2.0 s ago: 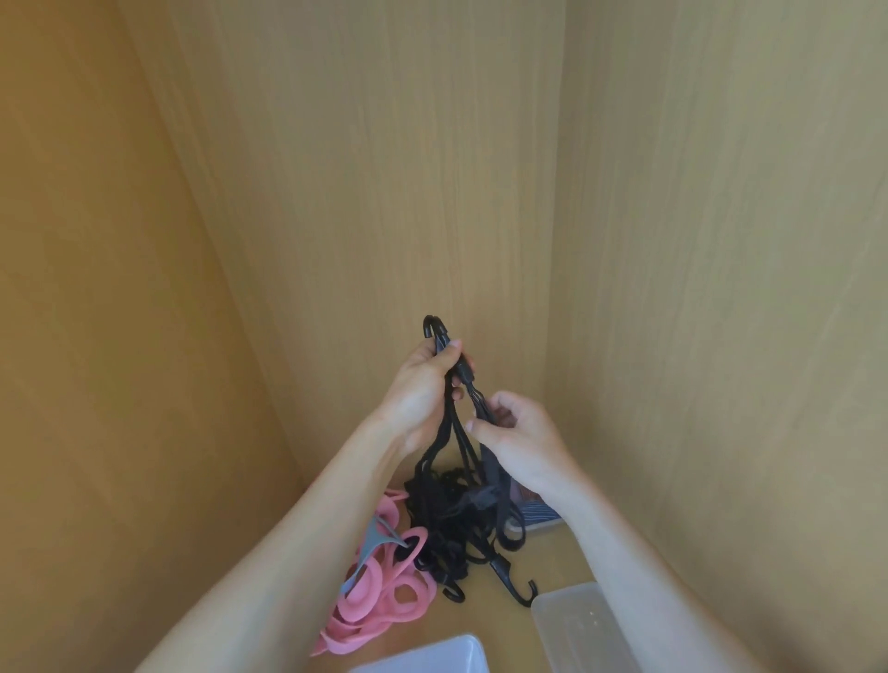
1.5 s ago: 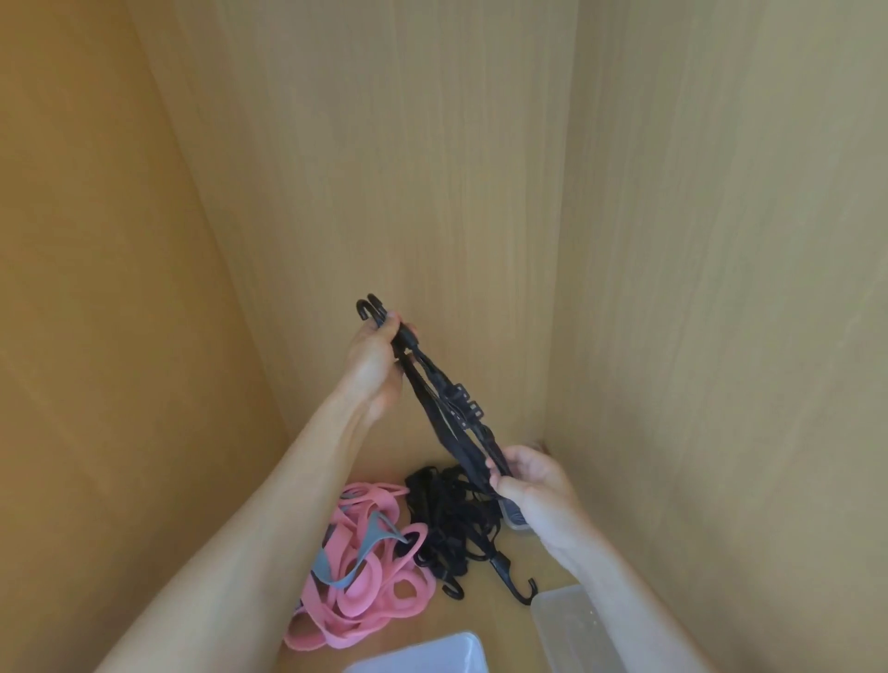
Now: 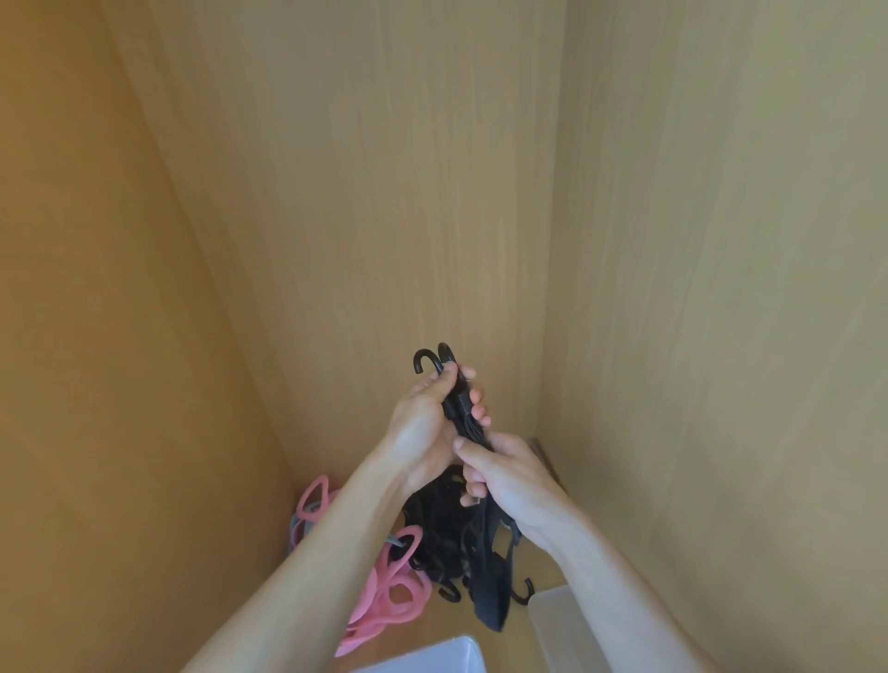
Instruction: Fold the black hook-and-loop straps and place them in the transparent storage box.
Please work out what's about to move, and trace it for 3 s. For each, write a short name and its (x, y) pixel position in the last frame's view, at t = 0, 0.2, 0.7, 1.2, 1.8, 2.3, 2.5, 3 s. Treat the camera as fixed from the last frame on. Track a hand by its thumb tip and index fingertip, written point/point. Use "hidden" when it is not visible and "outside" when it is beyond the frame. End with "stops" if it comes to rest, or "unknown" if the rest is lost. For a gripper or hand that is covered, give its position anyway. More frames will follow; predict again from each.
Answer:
black strap with hooks: (483, 479) (471, 503) (490, 442) (497, 475) (494, 465) (459, 458) (457, 458) (470, 461)
left hand: (459, 367)/(473, 379) (438, 369)/(451, 384) (452, 400)/(453, 426) (484, 476)/(466, 500) (492, 486)/(491, 436) (449, 475)/(461, 463) (444, 473)/(453, 462) (466, 465)/(471, 448)
right hand: (451, 440)/(445, 457) (446, 458)/(461, 486) (491, 456)/(497, 462) (500, 480)/(494, 459) (492, 452)/(504, 442) (460, 460)/(451, 458) (474, 484)/(463, 481) (483, 494)/(476, 471)

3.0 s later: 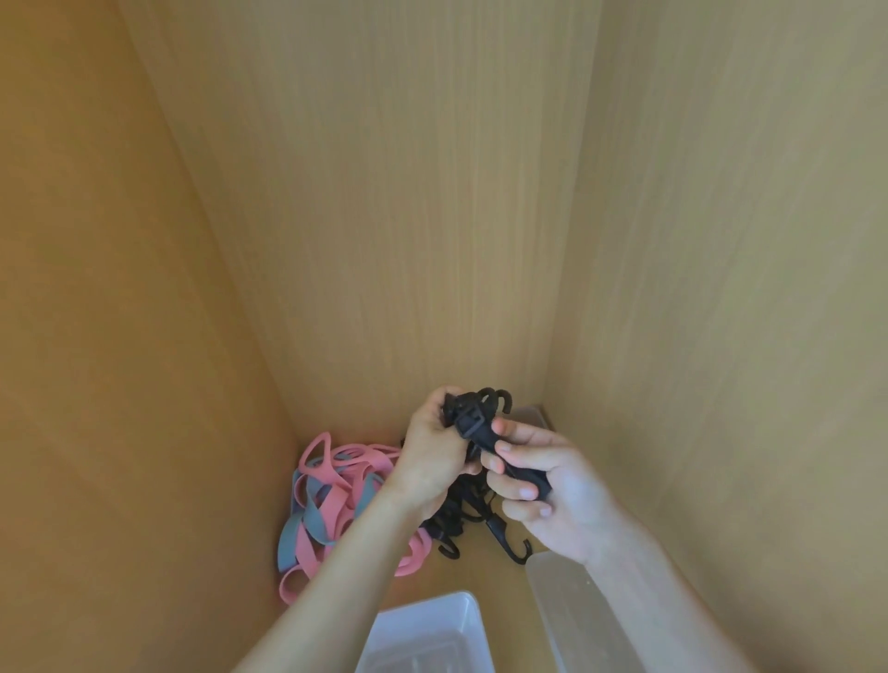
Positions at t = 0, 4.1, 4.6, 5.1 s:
black strap with hooks: (480, 425) hidden (462, 459) (446, 522)

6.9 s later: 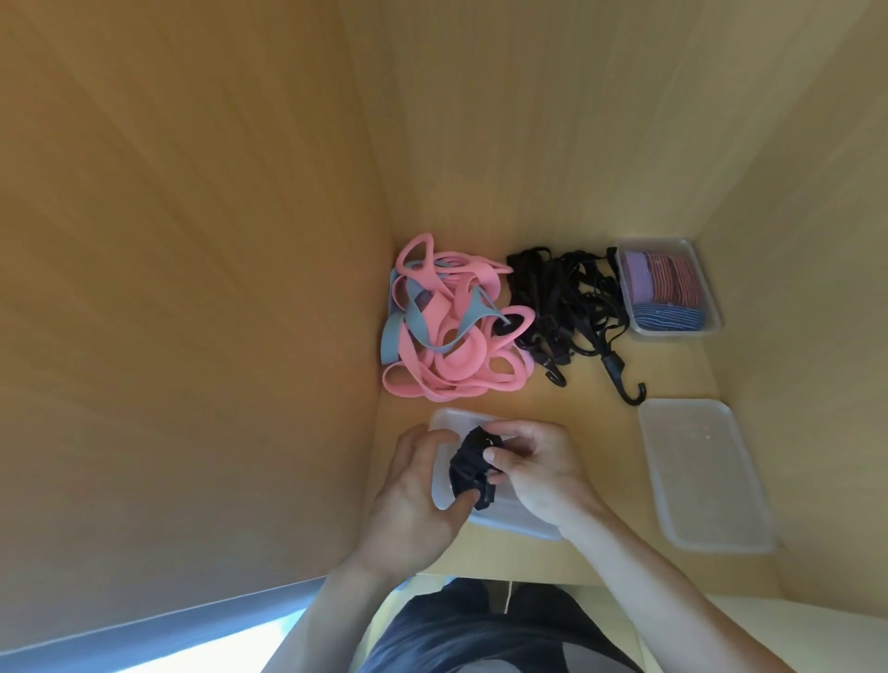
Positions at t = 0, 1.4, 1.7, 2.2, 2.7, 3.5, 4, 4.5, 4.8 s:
black strap with hooks: (473, 466) (476, 456) (474, 450) (473, 455) (481, 457) (479, 455) (481, 450) (483, 454) (492, 456)
transparent plastic storage box: (504, 479) (511, 466) (511, 466) (511, 466) (517, 454) stops
left hand: (473, 493)/(463, 439) (458, 455)/(468, 443) (479, 477)/(479, 432) (478, 470)/(466, 445) (474, 478)/(465, 441) (468, 474)/(465, 430) stops
right hand: (484, 453)/(479, 432) (495, 452)/(482, 433) (491, 442)/(478, 429) (484, 432)/(475, 421) (490, 457)/(475, 409) (466, 476)/(452, 419) (488, 476)/(458, 410) (477, 478)/(464, 427) (478, 475)/(467, 419)

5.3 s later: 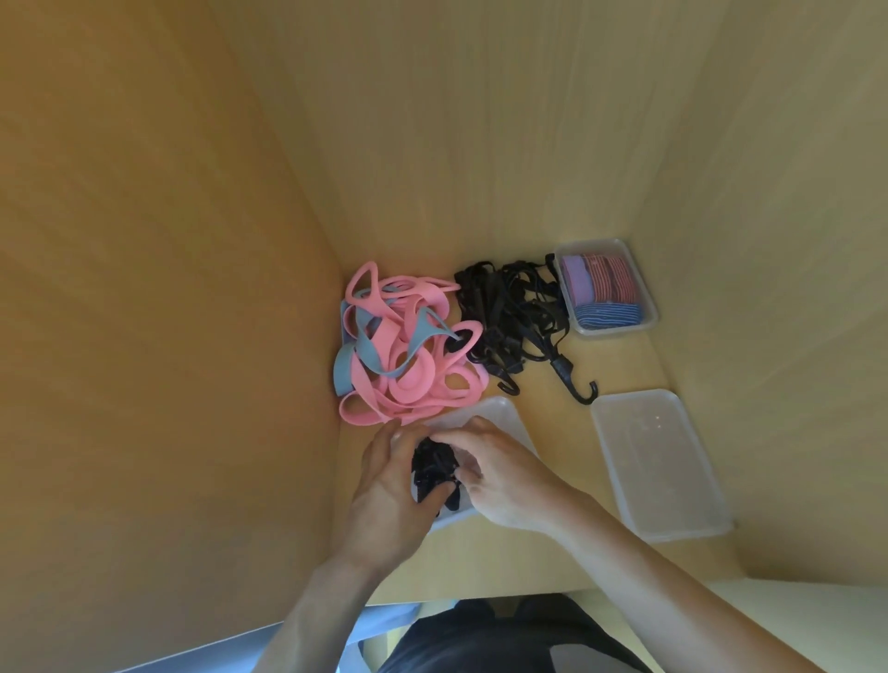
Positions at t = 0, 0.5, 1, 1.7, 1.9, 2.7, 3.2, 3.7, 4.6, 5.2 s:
black strap with hooks: (540, 329) (540, 329) (531, 326) (535, 286) (586, 321) (584, 201) (591, 54) outside outside outside
transparent plastic storage box: (466, 461) (470, 461) (469, 463) (477, 481) (477, 481) (477, 481) hidden hidden hidden hidden
left hand: (449, 484)/(435, 432) (445, 487)/(431, 441) (443, 475)/(441, 433) (464, 325)/(472, 302) (513, 269)/(519, 245) outside (623, 86)/(619, 80) (606, 31)/(546, 111) (504, 46)/(527, 31) (509, 134)/(471, 169)
right hand: (459, 462)/(421, 432) (495, 423)/(475, 409) (551, 362)/(562, 364) (613, 139)/(610, 146) (617, 137)/(601, 138) outside outside unknown

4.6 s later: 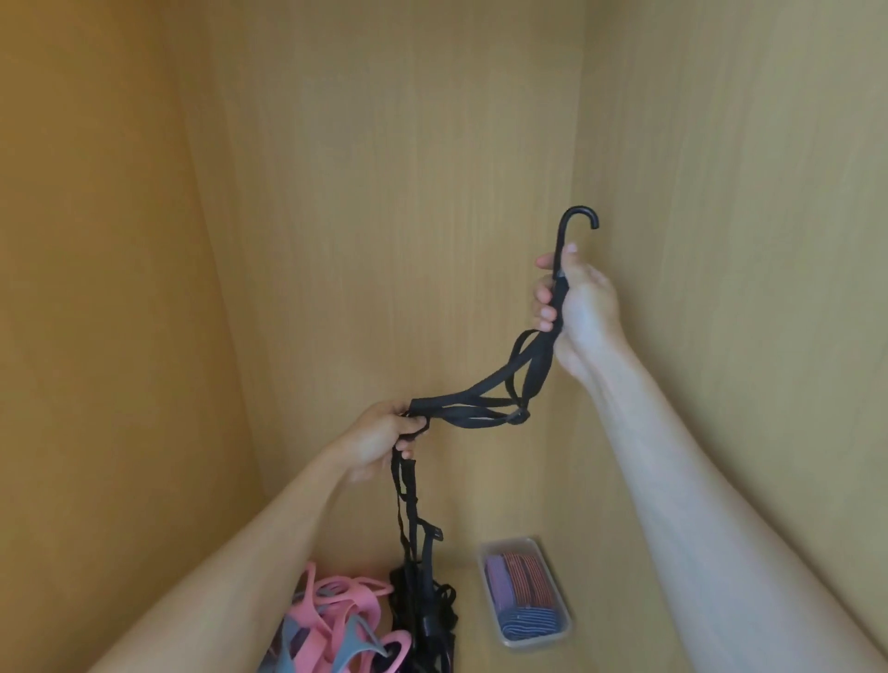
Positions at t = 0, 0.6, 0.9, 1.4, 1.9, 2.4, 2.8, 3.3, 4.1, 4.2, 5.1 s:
black strap with hooks: (437, 408) (464, 407) (453, 399) (464, 426) (467, 515) (513, 493) (554, 490) (577, 507) (555, 514) (556, 517) (531, 557)
left hand: (420, 426)/(434, 417) (426, 470)/(399, 494) (379, 464)/(367, 485) (348, 485)/(344, 500) (438, 417)/(450, 401) (459, 425)/(453, 410) (414, 413)/(403, 406) (395, 434)/(409, 429) (405, 453)/(407, 450) (401, 463)/(405, 464) (413, 474)/(412, 470)
right hand: (567, 249)/(538, 271) (666, 160)/(621, 188) (649, 168)/(607, 196) (647, 191)/(609, 224) (467, 367)/(485, 369) (492, 401)/(509, 387) (533, 412)/(551, 393) (546, 431)/(567, 411) (526, 408)/(560, 416) (531, 410)/(566, 418) (507, 439)/(533, 447)

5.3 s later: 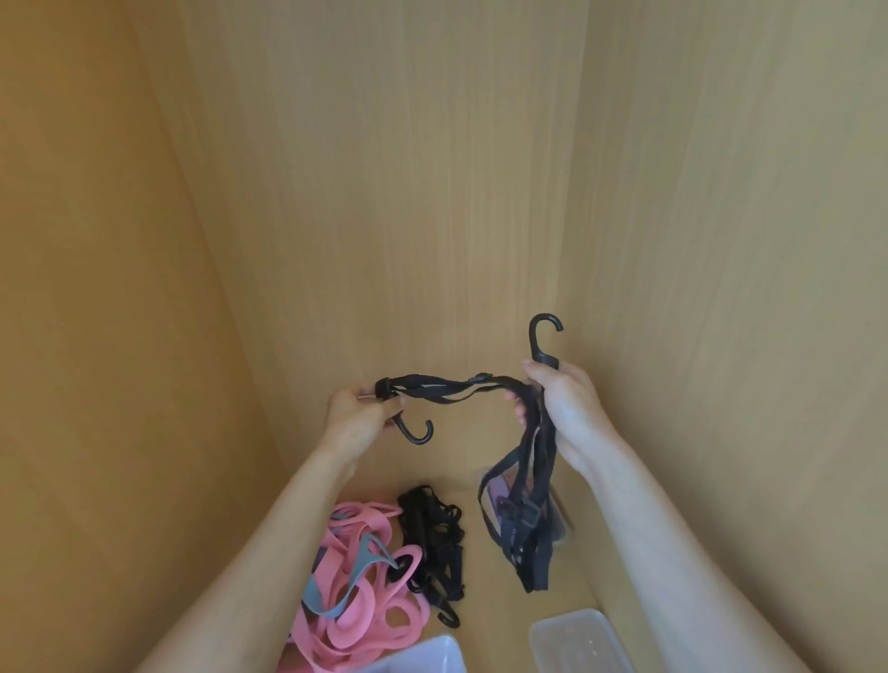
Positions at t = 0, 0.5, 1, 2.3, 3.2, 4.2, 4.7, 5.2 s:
black strap with hooks: (530, 475) (490, 491) (487, 434) (516, 495) (500, 420) (483, 417) (468, 435) (445, 460)
left hand: (403, 401)/(395, 394) (435, 401)/(417, 387) (460, 346)/(452, 335) (458, 417)/(474, 372) (432, 427)/(419, 427) (476, 403)/(496, 442) (498, 454)/(498, 464) (453, 496)/(445, 494)
right hand: (521, 363)/(521, 371) (523, 362)/(505, 375) (477, 366)/(462, 360) (455, 411)/(456, 419) (507, 450)/(511, 457) (482, 411)/(476, 427) (467, 411)/(460, 421) (486, 467)/(490, 433)

